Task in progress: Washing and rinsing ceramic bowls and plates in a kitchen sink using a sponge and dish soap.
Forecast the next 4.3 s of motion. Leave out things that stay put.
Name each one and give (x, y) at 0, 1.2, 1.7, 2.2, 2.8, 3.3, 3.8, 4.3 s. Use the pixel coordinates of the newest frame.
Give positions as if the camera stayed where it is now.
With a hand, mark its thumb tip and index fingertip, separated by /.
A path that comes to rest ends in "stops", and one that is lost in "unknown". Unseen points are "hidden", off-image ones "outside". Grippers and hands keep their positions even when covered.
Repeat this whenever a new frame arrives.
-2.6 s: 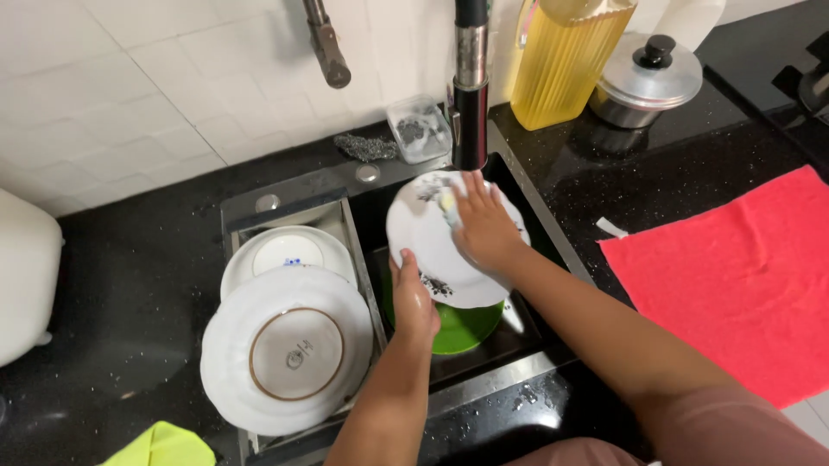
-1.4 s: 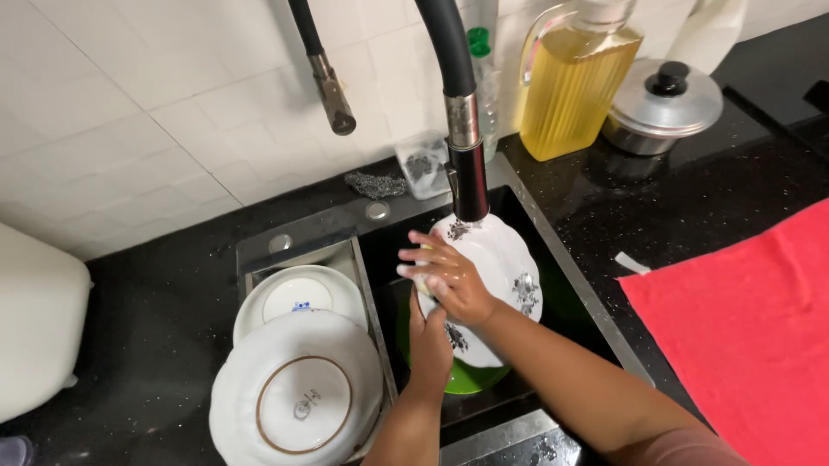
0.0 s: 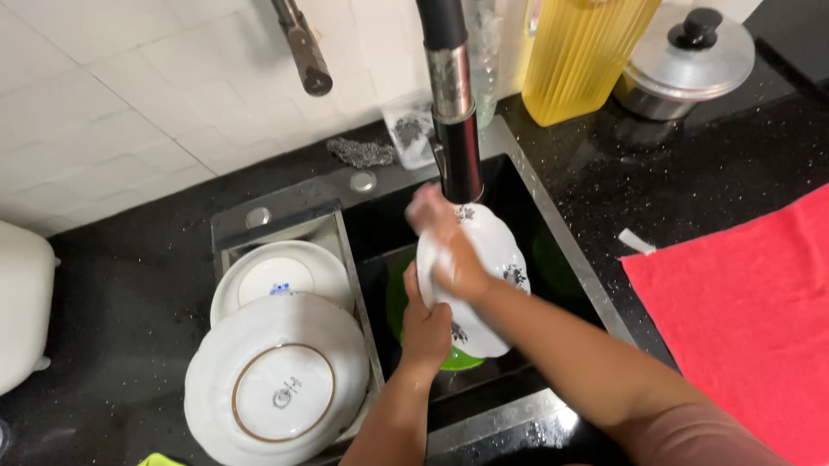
yellow and green sponge: (438, 252) (474, 218) (467, 222) (478, 218) (446, 278) (444, 252) (471, 229) (481, 223)
left hand: (442, 308)/(423, 257) (458, 315)/(439, 258) (461, 318)/(434, 263) (466, 312)/(439, 250) (465, 323)/(436, 262) (461, 322)/(431, 267) (459, 325)/(437, 264) (458, 324)/(438, 262)
right hand: (432, 247)/(424, 206) (468, 215)/(466, 197) (457, 220)/(458, 214) (471, 206)/(470, 211) (439, 246)/(440, 242) (438, 244)/(434, 231) (463, 213)/(463, 216) (475, 209)/(475, 206)

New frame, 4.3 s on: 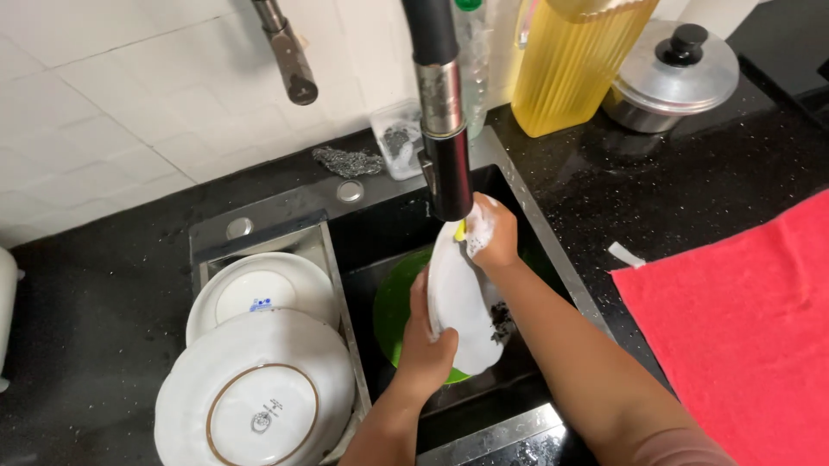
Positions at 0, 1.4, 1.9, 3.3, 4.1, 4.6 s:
yellow and green sponge: (469, 230) (461, 230) (456, 249) (448, 271) (462, 227) (454, 237)
right hand: (463, 216)/(463, 213) (459, 210)/(461, 213) (464, 208)/(463, 205) (440, 240)/(448, 232) (462, 202)/(466, 207) (451, 214)/(457, 210)

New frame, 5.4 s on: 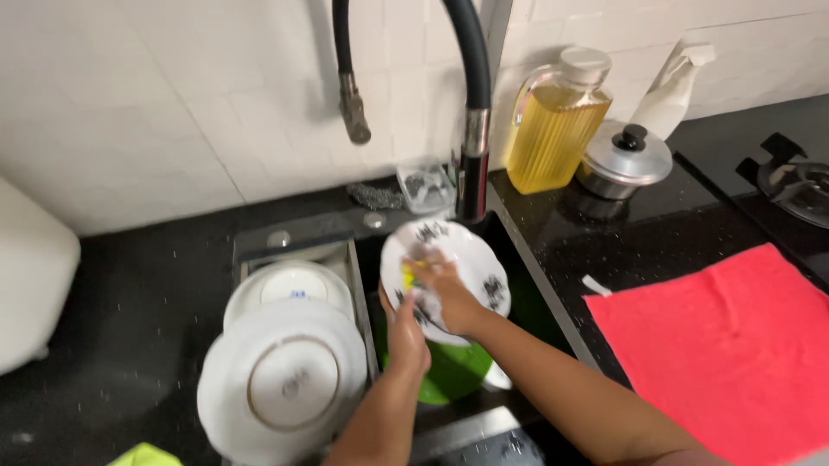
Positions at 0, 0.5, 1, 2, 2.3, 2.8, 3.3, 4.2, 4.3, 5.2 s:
white ceramic dish with black floral pattern: (446, 280) (452, 285) (458, 283) (460, 286) (466, 296) (474, 305) (459, 280) (461, 300) (455, 295) (450, 291)
yellow and green sponge: (413, 276) (486, 269) (437, 294) (454, 316) (456, 256) (454, 247) (435, 326) (457, 334) (480, 315) (436, 287)
left hand: (412, 297)/(392, 274) (405, 294)/(399, 275) (415, 292)/(407, 272) (411, 292)/(408, 277) (416, 297)/(415, 282) (421, 299)/(424, 285) (402, 295)/(413, 283) (407, 293)/(411, 287) (410, 291)/(416, 279) (391, 294)/(411, 290)
right hand: (420, 295)/(410, 260) (494, 284)/(476, 253) (439, 318)/(423, 276) (455, 312)/(454, 293) (457, 272)/(452, 254) (450, 265)/(450, 246) (441, 348)/(434, 308) (460, 352)/(444, 318) (474, 328)/(464, 305) (432, 316)/(428, 274)

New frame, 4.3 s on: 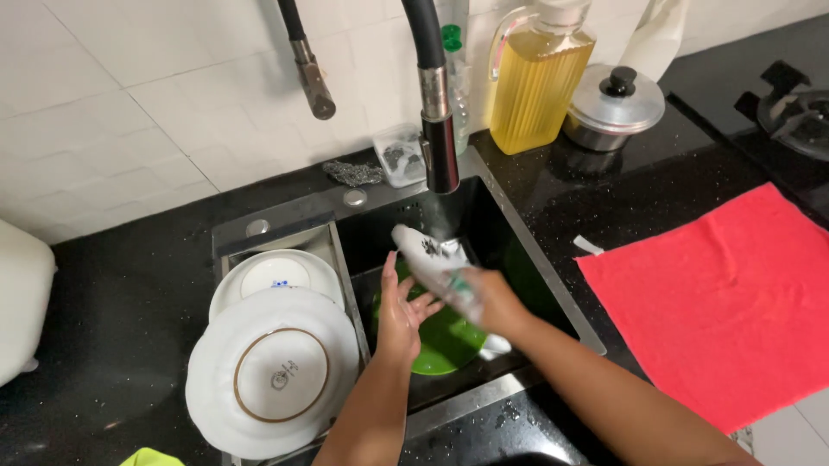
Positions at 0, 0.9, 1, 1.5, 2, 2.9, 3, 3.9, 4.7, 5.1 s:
white ceramic dish with black floral pattern: (434, 269) (429, 266) (425, 274) (425, 271) (433, 282) (449, 282) (446, 287) (432, 282) (426, 265) (437, 272)
yellow and green sponge: (461, 287) (411, 265) (429, 231) (442, 223) (425, 224) (402, 262) (406, 248) (392, 235) (401, 318) (388, 282)
left hand: (386, 271)/(394, 257) (367, 276)/(389, 269) (369, 275)/(391, 268) (377, 274)/(396, 266) (397, 278)/(413, 277) (408, 277)/(421, 279) (408, 279)/(421, 278) (378, 278)/(398, 270) (365, 288)/(391, 273) (381, 291)/(393, 271)
right hand: (456, 301)/(444, 278) (409, 296)/(401, 252) (430, 253)/(423, 215) (440, 244)/(445, 205) (424, 222)/(412, 198) (407, 252)/(405, 219) (408, 249)/(401, 224) (395, 245)/(388, 218) (413, 330)/(389, 296) (391, 292)/(374, 265)

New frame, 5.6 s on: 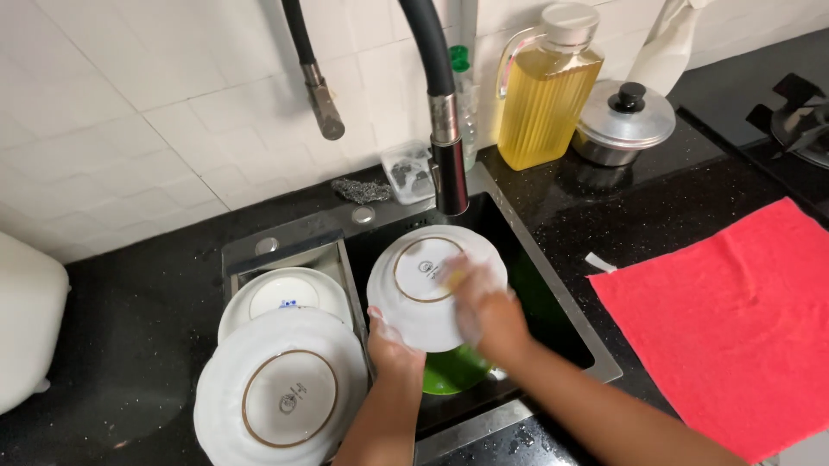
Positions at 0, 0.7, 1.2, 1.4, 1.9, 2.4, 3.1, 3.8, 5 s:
white ceramic dish with black floral pattern: (437, 286) (450, 291) (461, 294) (456, 295) (453, 297) (447, 294) (452, 302) (457, 311) (441, 290)
yellow and green sponge: (456, 281) (435, 247) (412, 266) (465, 232) (415, 278) (423, 273) (452, 241) (448, 258) (445, 315)
left hand: (372, 306)/(392, 283) (396, 305)/(414, 305) (411, 298)/(428, 302) (410, 301)/(425, 310) (389, 303)/(407, 287) (387, 302)/(408, 286) (407, 292)/(429, 294) (419, 301)/(438, 297) (373, 303)/(398, 284)
right hand: (463, 295)/(453, 270) (446, 255)/(435, 231) (429, 261)/(433, 239) (456, 224)/(452, 213) (413, 289)/(407, 247) (428, 289)/(418, 245) (457, 255)/(456, 222) (455, 274)/(435, 247) (449, 331)/(432, 299)

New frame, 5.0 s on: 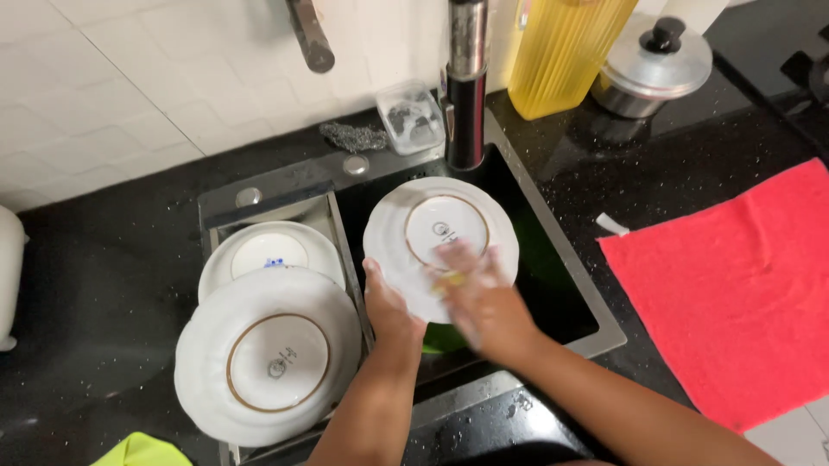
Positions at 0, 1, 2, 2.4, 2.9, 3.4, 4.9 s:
white ceramic dish with black floral pattern: (440, 249) (461, 266) (456, 275) (455, 277) (455, 277) (452, 277) (451, 294)
yellow and green sponge: (449, 281) hidden (398, 120) stops
metal faucet handle: (311, 31) (311, 31) (275, 11) (262, 4) (272, 5) (272, 10) (302, 35)
left hand: (367, 261)/(393, 241) (420, 261)/(433, 273) (424, 254)/(439, 266) (422, 255)/(438, 260) (424, 254)/(440, 262) (425, 255)/(441, 260) (411, 265)/(427, 268)
right hand: (451, 296)/(433, 260) (411, 222)/(414, 217) (297, 8)/(284, 3) (287, 17)/outside (292, 13)/outside (294, 11)/(280, 8) (422, 229)/(429, 197)

